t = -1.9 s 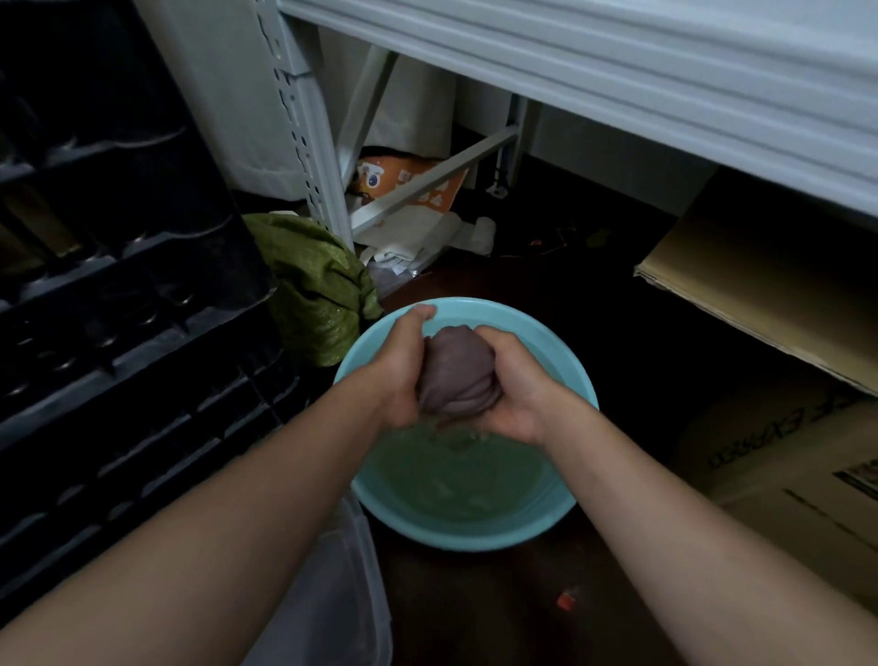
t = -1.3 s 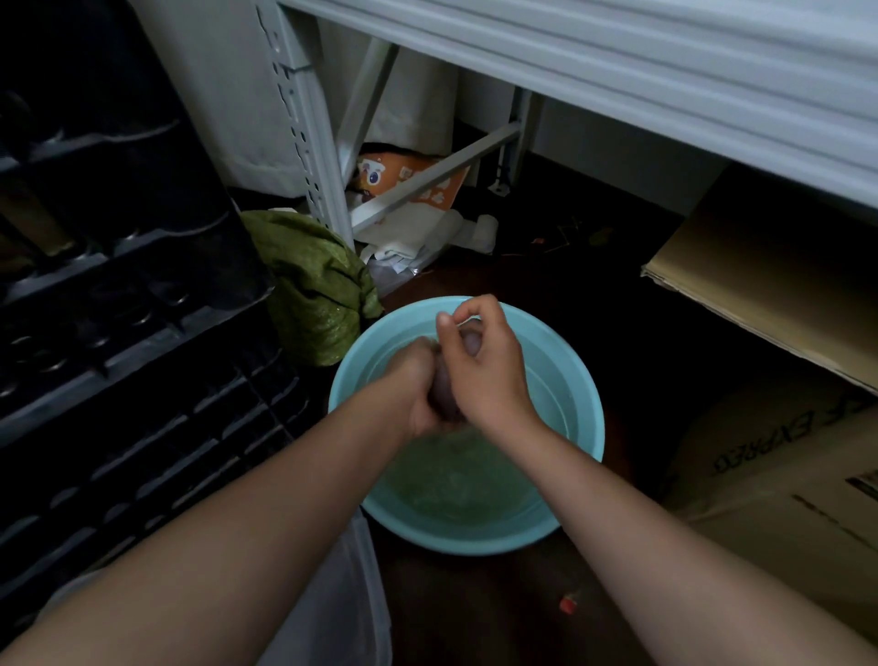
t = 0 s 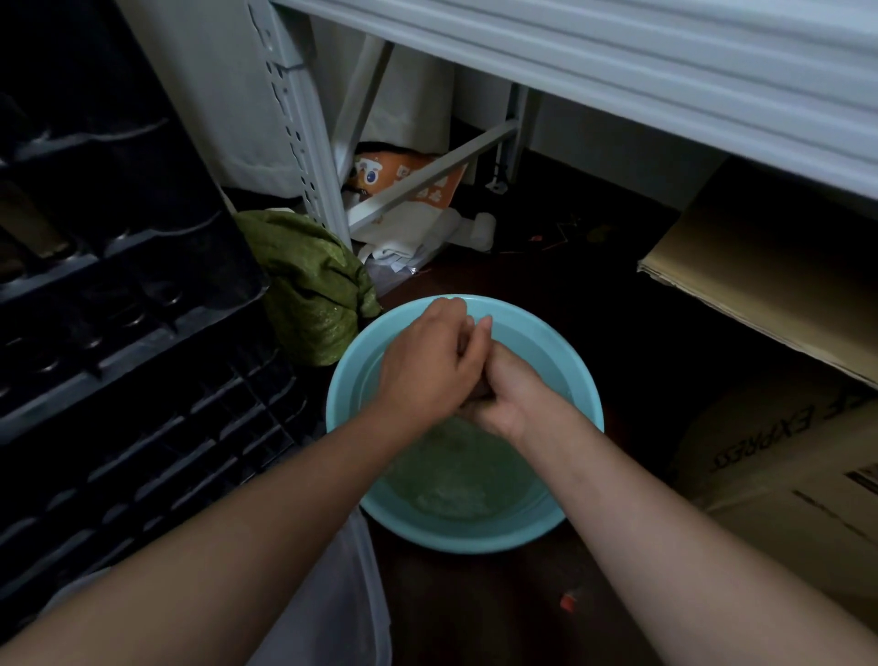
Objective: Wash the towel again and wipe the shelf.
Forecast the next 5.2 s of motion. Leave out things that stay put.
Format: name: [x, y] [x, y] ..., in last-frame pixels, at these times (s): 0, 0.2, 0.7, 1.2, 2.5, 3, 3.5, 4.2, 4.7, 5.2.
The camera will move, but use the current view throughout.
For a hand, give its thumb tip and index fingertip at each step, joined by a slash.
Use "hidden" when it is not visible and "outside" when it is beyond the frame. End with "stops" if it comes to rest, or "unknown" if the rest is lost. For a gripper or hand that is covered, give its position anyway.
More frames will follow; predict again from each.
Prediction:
purple-gray towel: [477, 382] [451, 379] [469, 336] [480, 392] [428, 355] [466, 343] [468, 409] hidden hidden hidden
left hand: [487, 316]/[460, 342] [442, 312]/[452, 347] [429, 284]/[449, 317] [492, 313]/[469, 341] [400, 322]/[412, 340] [414, 314]/[439, 327] [448, 335]/[475, 367] unknown
right hand: [449, 320]/[436, 336] [454, 319]/[460, 365] [493, 298]/[485, 284] [471, 348]/[466, 342] [475, 330]/[458, 333] [467, 315]/[456, 303] [454, 268]/[425, 301] unknown

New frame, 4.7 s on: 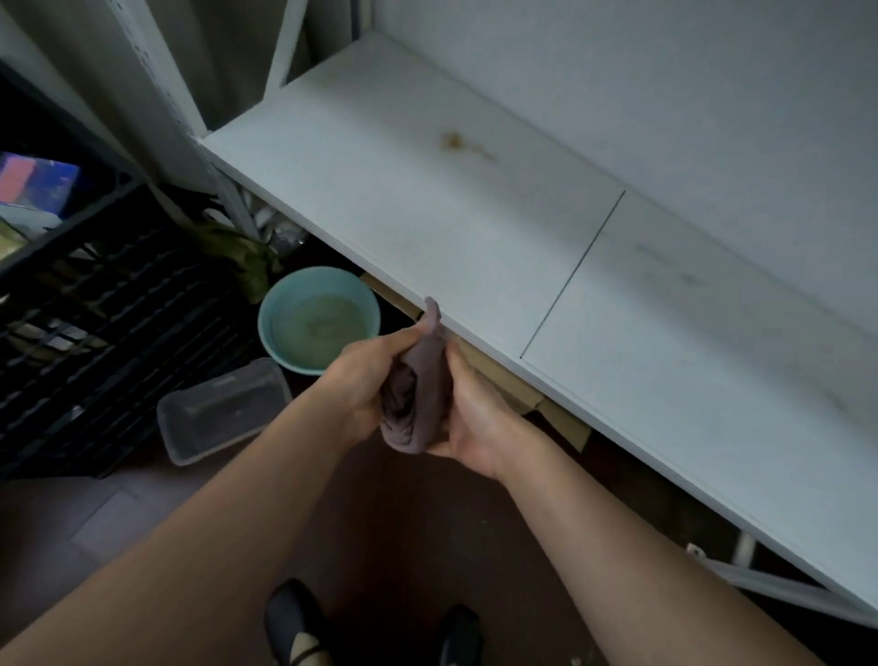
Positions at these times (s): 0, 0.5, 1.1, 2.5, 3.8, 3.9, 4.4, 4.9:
purple-gray towel: [416, 384] [594, 408] [651, 424] [778, 479] [868, 457] [833, 411] [861, 414] [746, 323]
left hand: [438, 323]/[442, 346] [532, 378]/[522, 391] [631, 394]/[638, 402] [741, 441]/[732, 413] [752, 385]/[745, 355] [752, 384]/[746, 354] [702, 363]/[678, 309] [693, 364]/[688, 325]
right hand: [451, 333]/[410, 369] [642, 389]/[617, 374] [684, 423]/[647, 442] [753, 475]/[766, 450] [856, 431]/outside [821, 391]/[851, 390] [854, 395]/outside [740, 314]/[751, 293]

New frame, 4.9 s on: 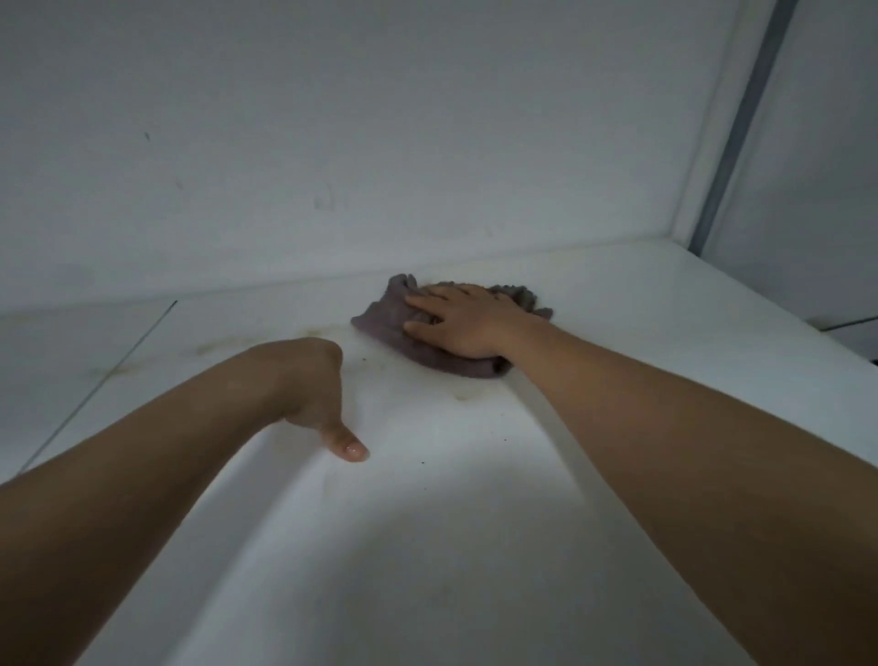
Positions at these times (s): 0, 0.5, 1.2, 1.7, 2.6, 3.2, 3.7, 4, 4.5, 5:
purple-gray towel: [442, 327] [579, 271] [573, 384] [418, 389] [602, 379] [321, 369] [189, 385] [328, 316] [43, 420] outside
left hand: [374, 454]/[325, 395] [374, 447]/[322, 390] [109, 532]/[94, 603] [86, 515]/[79, 513] outside outside outside outside outside outside
right hand: [411, 322]/[413, 291] [538, 256]/[555, 245] [510, 374]/[520, 331] [427, 366]/[401, 343] [570, 398]/[564, 350] [323, 336]/[305, 315] [173, 411]/[172, 375] [314, 323]/[328, 298] [46, 415]/outside [10, 620]/outside

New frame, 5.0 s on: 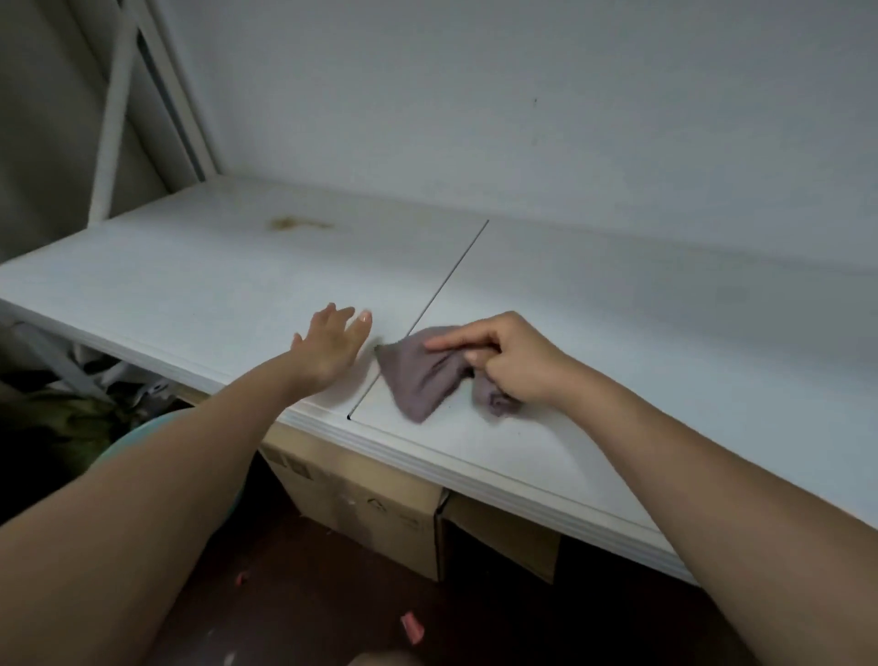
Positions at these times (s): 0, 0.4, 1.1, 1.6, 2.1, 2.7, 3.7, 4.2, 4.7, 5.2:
purple-gray towel: [444, 371] [478, 373] [486, 370] [573, 347] [466, 349] [779, 367] [783, 317] outside outside outside
left hand: [368, 312]/[356, 312] [313, 326]/[297, 326] [268, 349]/[251, 331] [308, 362]/[277, 326] [378, 354]/[336, 306] [604, 389]/[561, 309] [678, 353]/[600, 304] [663, 346]/[597, 303] [657, 361]/[631, 322] [618, 382]/[561, 339]
right hand: [482, 358]/[435, 352] [474, 430]/[441, 355] [483, 405]/[455, 354] [599, 345]/[570, 313] [472, 377]/[438, 345] [751, 379]/[758, 342] [761, 308]/[746, 282] outside outside outside/[874, 297]

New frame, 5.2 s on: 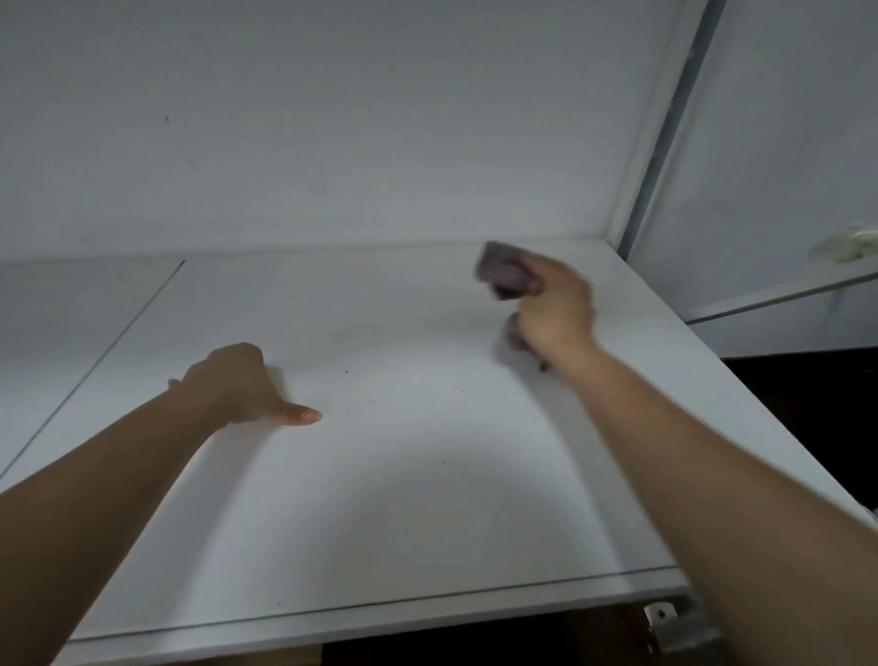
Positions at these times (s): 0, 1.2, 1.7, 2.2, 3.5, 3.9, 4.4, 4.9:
purple-gray towel: [516, 291] [451, 361] outside [236, 366] outside [91, 292] outside outside
left hand: [320, 417]/[254, 389] outside outside outside outside outside outside outside
right hand: [523, 328]/[492, 271] [443, 390]/[436, 350] outside [209, 398]/[226, 356] outside [54, 309]/[82, 291] outside outside

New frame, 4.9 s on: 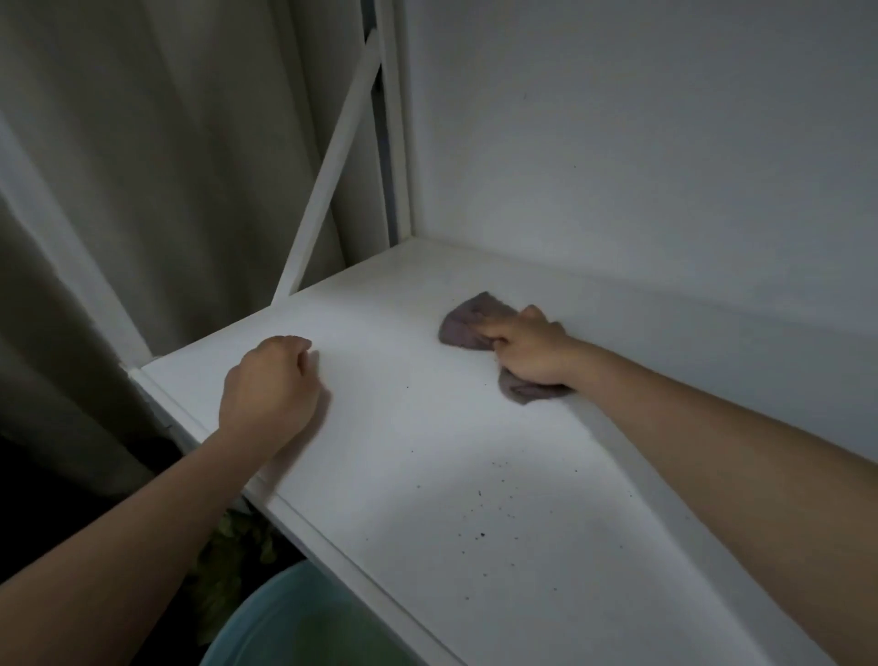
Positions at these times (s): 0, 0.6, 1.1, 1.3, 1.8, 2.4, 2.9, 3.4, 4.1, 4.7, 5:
purple-gray towel: [491, 339] [433, 333] [434, 296] [409, 320] [401, 281] [490, 329] [418, 428] [347, 423] [249, 384] [556, 381] [551, 365]
left hand: [302, 343]/[304, 348] [296, 352]/[291, 338] [298, 350]/[285, 326] [299, 349]/[283, 328] [296, 350]/[281, 326] [288, 353]/[283, 334] [293, 361]/[297, 349] [216, 415]/[233, 400] [145, 441]/[137, 384] [334, 410]/[346, 378] [330, 399]/[344, 379]
right hand: [498, 343]/[462, 326] [431, 323]/[402, 317] [429, 288]/[412, 281] [417, 305]/[386, 302] [395, 275]/[382, 271] [511, 325]/[465, 311] [439, 412]/[385, 404] [368, 396]/[317, 392] [276, 385]/[214, 387] [584, 362]/[530, 341] [558, 369]/[527, 337]

